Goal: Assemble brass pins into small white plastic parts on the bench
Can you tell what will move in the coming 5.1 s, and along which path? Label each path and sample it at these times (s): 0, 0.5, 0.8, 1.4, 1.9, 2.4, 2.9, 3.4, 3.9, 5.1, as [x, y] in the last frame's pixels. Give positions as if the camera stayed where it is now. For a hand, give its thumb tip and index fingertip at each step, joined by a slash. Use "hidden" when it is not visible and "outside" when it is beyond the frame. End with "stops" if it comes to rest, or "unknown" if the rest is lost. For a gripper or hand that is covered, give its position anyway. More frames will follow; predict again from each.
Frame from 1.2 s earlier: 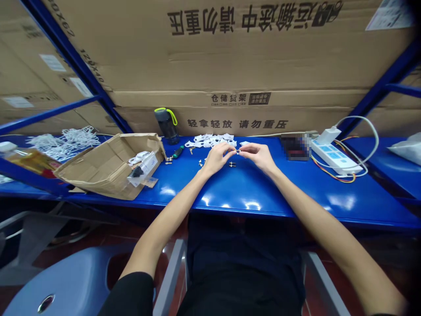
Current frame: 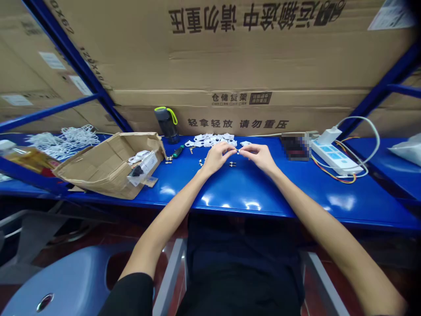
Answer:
brass pin: [237, 151] [237, 152] [237, 152] [237, 152] [237, 153] [236, 154] [234, 158] stops
left hand: [237, 151]/[236, 152] [237, 153]/[237, 153] [237, 152]/[238, 151] [237, 152]/[237, 153] [236, 153]/[235, 153] [234, 154]/[234, 155] [232, 157]/[231, 158] [231, 158]/[231, 159] [220, 151]/[222, 151] [226, 154]/[224, 155]
right hand: [239, 152]/[240, 152] [238, 154]/[238, 154] [239, 152]/[239, 153] [239, 153]/[238, 154] [239, 154]/[238, 154] [239, 155]/[239, 156] [238, 158]/[236, 160] [236, 159]/[234, 160] [248, 150]/[244, 150] [248, 154]/[246, 154]

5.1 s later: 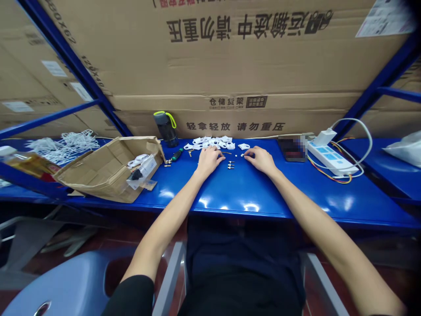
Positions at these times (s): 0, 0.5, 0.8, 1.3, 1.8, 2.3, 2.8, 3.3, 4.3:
brass pin: hidden [223, 154] [233, 155] [234, 154] [235, 155] [234, 155] [232, 152] stops
left hand: [224, 157]/[222, 158] [225, 155]/[224, 156] [232, 154]/[231, 156] [233, 153]/[234, 154] [234, 155]/[234, 155] [235, 156]/[234, 156] [233, 152]/[232, 153] stops
right hand: [246, 156]/[244, 156] [244, 156]/[242, 154] [237, 157]/[235, 155] [239, 155]/[237, 156] [238, 155]/[237, 156] [238, 155]/[237, 156] [247, 154]/[246, 152] [245, 157]/[245, 156] [241, 154]/[241, 155]

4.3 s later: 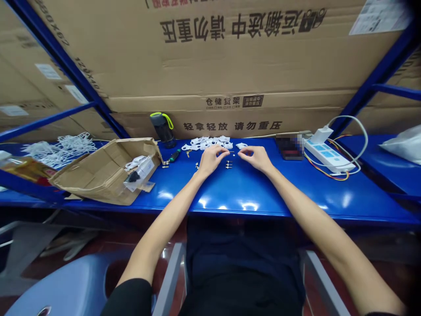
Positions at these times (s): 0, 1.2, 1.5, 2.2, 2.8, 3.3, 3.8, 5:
small white plastic part: [239, 153] [234, 152] [234, 152] [234, 152] [233, 153] [233, 154] [233, 155] [231, 157]

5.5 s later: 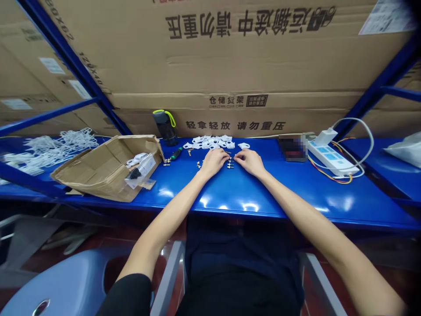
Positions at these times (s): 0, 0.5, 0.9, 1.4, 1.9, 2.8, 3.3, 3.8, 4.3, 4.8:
brass pin: hidden hidden hidden hidden [216, 157] [216, 157] [216, 157] [216, 157] [220, 155] [228, 152]
left hand: [229, 157]/[229, 158] [228, 158]/[229, 159] [227, 158]/[229, 158] [222, 153]/[226, 152] [210, 146]/[211, 146] [214, 155]/[212, 157] [208, 155]/[210, 155] [210, 152]/[210, 153] [219, 154]/[220, 156] [227, 151]/[228, 152]
right hand: [236, 158]/[234, 159] [235, 158]/[233, 158] [235, 157]/[233, 158] [241, 154]/[239, 154] [254, 152]/[252, 151] [253, 153]/[250, 152] [253, 153]/[250, 152] [253, 153]/[250, 152] [246, 154]/[244, 150] [245, 153]/[243, 152]

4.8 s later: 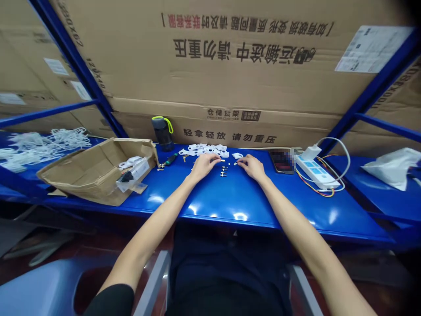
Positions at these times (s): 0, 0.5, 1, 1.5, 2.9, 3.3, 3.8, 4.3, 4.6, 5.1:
left hand: [222, 160]/[223, 161] [224, 160]/[225, 159] [225, 160]/[226, 159] [227, 160]/[227, 159] [229, 160]/[228, 156] stops
right hand: [239, 163]/[238, 162] [241, 164]/[240, 165] [241, 165]/[239, 164] [234, 161]/[234, 158] [233, 161]/[232, 158] [232, 163]/[232, 158] stops

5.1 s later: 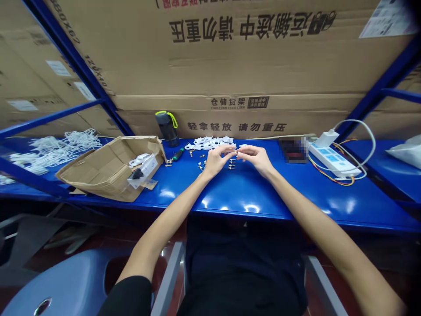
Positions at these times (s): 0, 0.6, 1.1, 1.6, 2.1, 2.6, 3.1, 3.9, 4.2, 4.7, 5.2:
brass pin: [236, 153] [236, 152] [236, 154] [237, 156] [241, 168] stops
brass pin: hidden hidden hidden hidden hidden hidden hidden [225, 155] [233, 151] stops
small white plastic part: [237, 153] [237, 152] [237, 154] [237, 156] [241, 168] stops
left hand: [238, 153]/[236, 149] [236, 153]/[235, 153] [237, 154]/[235, 155] [236, 155]/[236, 156] [232, 152]/[232, 153] [220, 152]/[223, 151] [219, 153]/[224, 149] [225, 154]/[225, 156] [231, 151]/[231, 152] [235, 156]/[236, 152] [235, 154]/[236, 153]
right hand: [238, 155]/[237, 152] [238, 154]/[236, 151] [237, 156]/[237, 155] [238, 157]/[238, 158] [244, 169]/[243, 169] [249, 159]/[247, 158] [250, 157]/[246, 154] [248, 157]/[245, 155] [240, 156]/[237, 152] [239, 154]/[238, 156] [240, 152]/[239, 154]

